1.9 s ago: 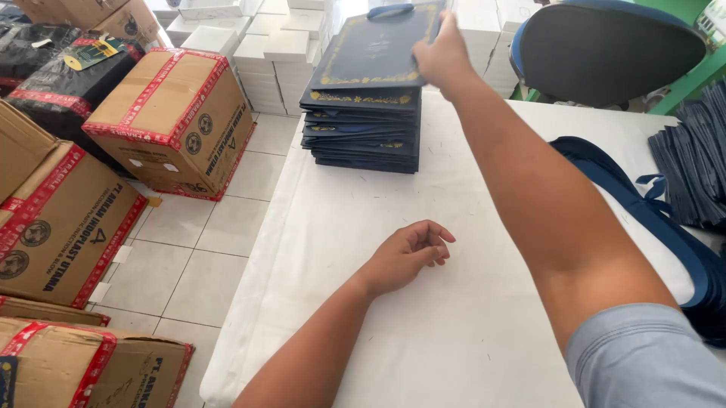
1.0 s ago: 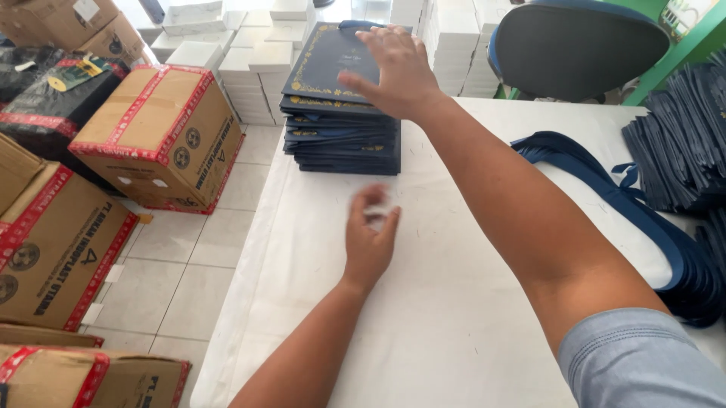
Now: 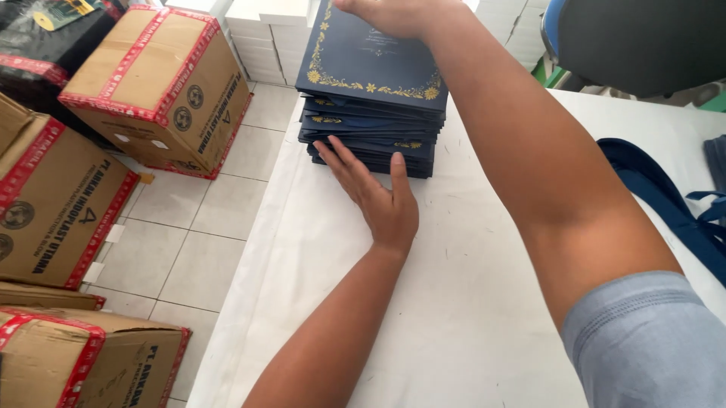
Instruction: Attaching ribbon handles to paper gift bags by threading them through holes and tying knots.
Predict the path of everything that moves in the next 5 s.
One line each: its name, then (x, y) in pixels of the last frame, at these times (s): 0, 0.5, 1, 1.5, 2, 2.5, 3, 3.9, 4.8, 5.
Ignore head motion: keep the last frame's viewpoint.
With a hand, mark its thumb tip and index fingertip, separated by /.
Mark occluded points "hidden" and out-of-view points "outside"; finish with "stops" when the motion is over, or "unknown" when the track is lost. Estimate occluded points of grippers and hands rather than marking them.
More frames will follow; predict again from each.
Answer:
navy gold-bordered gift bag with ribbon handles: (377, 43) (387, 87) (378, 75) (399, 62) stops
navy gold-bordered gift bag: hidden hidden hidden outside outside outside outside (528, 359) (503, 339) (503, 339)
left hand: (394, 157)/(332, 140) (369, 157)/(324, 141) (367, 160)/(328, 142) (458, 188)/(436, 154) (541, 291)/(557, 267) (550, 295)/(554, 269) (489, 219)/(515, 211) (548, 394)/(553, 305) (529, 369)/(548, 293) (528, 369)/(548, 294)
right hand: (339, 7)/outside (334, 116)/(353, 65) (335, 115)/(343, 46) unknown

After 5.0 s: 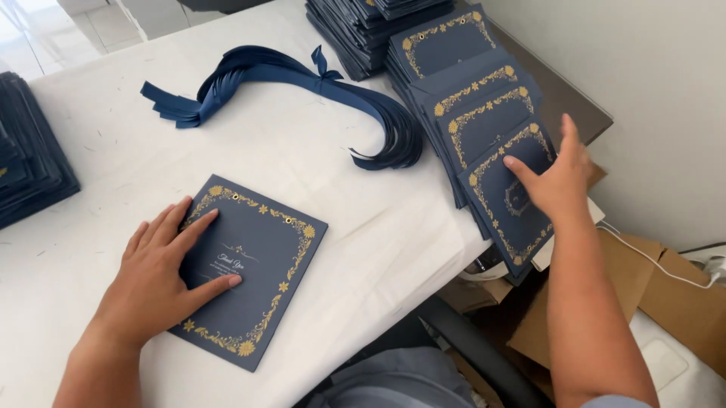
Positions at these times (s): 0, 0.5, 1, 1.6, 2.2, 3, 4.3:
small bunch of navy gift bags: (520, 193) (508, 184) (535, 113) (432, 77) stops
blue satin ribbon strip: hidden hidden hidden hidden hidden (313, 49) (244, 154)
left hand: (236, 280)/(215, 212) (237, 280)/(215, 213) (236, 282)/(214, 214) (236, 282)/(212, 215) (235, 285)/(216, 223) (235, 284)/(214, 217) (171, 235)/(167, 235)
right hand: (508, 157)/(558, 121) (504, 145)/(539, 144) (526, 64)/(571, 94) (506, 9)/(514, 20) (330, 101)/(343, 82) (310, 56)/(308, 68) (256, 123)/(260, 105)

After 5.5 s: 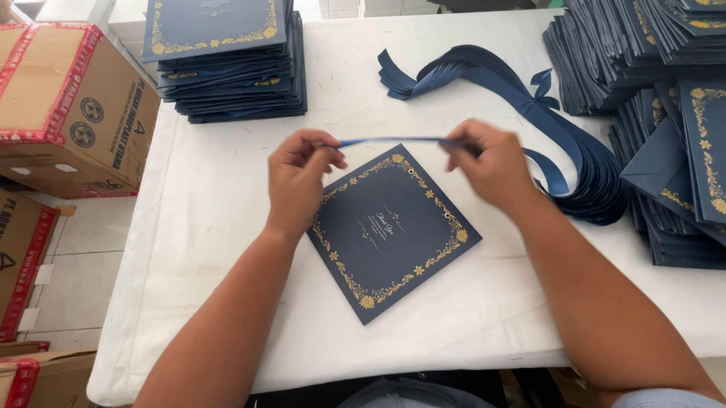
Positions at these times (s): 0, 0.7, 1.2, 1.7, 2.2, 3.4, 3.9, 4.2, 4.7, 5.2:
blue satin ribbon strip: (516, 152) (545, 237) (544, 241) (547, 245) (548, 247) (544, 244) (542, 242) (541, 240) (547, 248) (544, 247)
left hand: (331, 153)/(339, 150) (391, 196)/(408, 194) (379, 179)/(389, 168) (386, 179)/(389, 167) (392, 186)/(391, 169) (392, 182)/(394, 173) (386, 186)/(390, 181) stops
right hand: (449, 149)/(448, 145) (406, 168)/(393, 186) (399, 182)/(399, 179) (399, 179)/(399, 181) (399, 182)/(399, 183) (402, 181)/(399, 181) (398, 184)/(396, 185) stops

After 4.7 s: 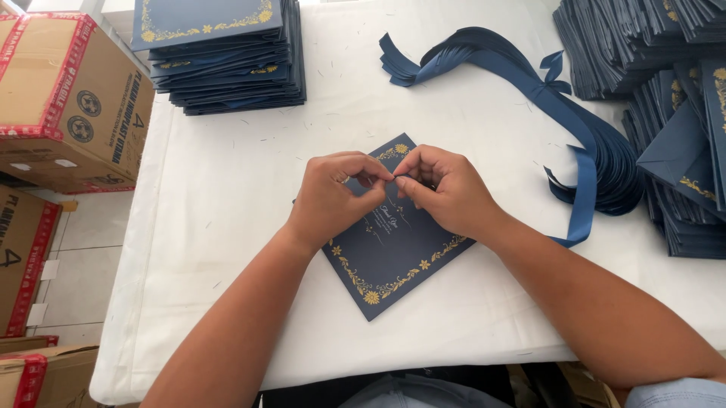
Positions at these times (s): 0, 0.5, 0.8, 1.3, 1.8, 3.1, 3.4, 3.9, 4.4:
navy gold-bordered gift bag: (388, 220) (388, 220) (388, 220) (385, 239) (372, 260) (388, 266) (395, 268) (398, 264) (407, 268)
blue satin ribbon strip: (557, 240) (554, 239) (554, 241) (579, 232) (578, 234) (554, 240) (550, 239) (544, 237) (542, 237)
left hand: (385, 183)/(391, 176) (388, 178)/(392, 173) (388, 180)/(392, 177) (396, 223)/(386, 186) (409, 252)/(400, 181) (353, 188)/(379, 195) (361, 195)/(388, 194) (377, 208)/(391, 183) (387, 211)/(393, 186)
right hand: (398, 180)/(397, 179) (398, 177)/(399, 177) (395, 177)/(396, 181) (441, 139)/(440, 145) (423, 156)/(429, 162) (396, 185)/(404, 188) (395, 190)/(403, 192) (393, 194)/(400, 193) (394, 198)/(399, 199)

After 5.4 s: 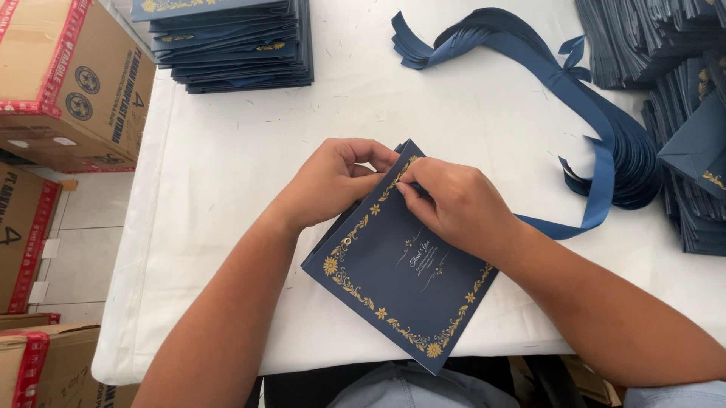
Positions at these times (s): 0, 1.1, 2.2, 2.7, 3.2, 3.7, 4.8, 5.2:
navy gold-bordered gift bag: (422, 257) (423, 251) (411, 259) (410, 259) (449, 256) (475, 254) stops
blue satin ribbon strip: (559, 230) (564, 229) (554, 192) (384, 131) (256, 119) (428, 207) (436, 211) (436, 215)
left hand: (400, 188)/(406, 170) (376, 164)/(390, 140) (382, 211)/(386, 184) (370, 125)/(367, 127) (118, 63)/(136, 39) (416, 157)/(427, 149) (409, 160)/(415, 158) (411, 164)/(412, 160)
right hand: (403, 184)/(408, 186) (391, 183)/(404, 144) (439, 166)/(435, 160) (403, 188)/(405, 177) (432, 208)/(429, 171) (445, 172)/(408, 138) (414, 181)/(426, 181) (407, 188)/(421, 185)

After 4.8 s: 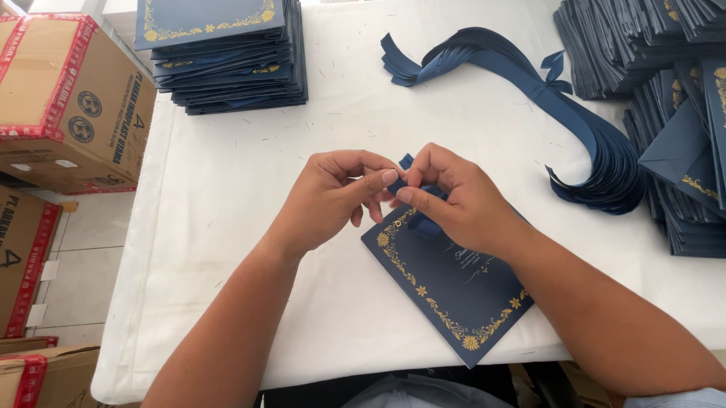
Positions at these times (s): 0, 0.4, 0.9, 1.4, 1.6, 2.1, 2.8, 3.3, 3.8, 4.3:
left hand: (396, 173)/(402, 171) (398, 177)/(399, 173) (391, 168)/(395, 149) (392, 167)/(398, 146) (393, 169)/(400, 149) (397, 172)/(398, 140) (409, 187)/(410, 170) (407, 167)/(409, 162) (405, 169)/(403, 164) (382, 233)/(384, 227)
right hand: (403, 193)/(414, 192) (396, 200)/(409, 196) (401, 181)/(403, 167) (402, 178)/(404, 173) (402, 177)/(405, 173) (402, 177)/(408, 174) (409, 182)/(409, 180) (408, 172)/(411, 168) (409, 170)/(410, 173) (412, 222)/(414, 223)

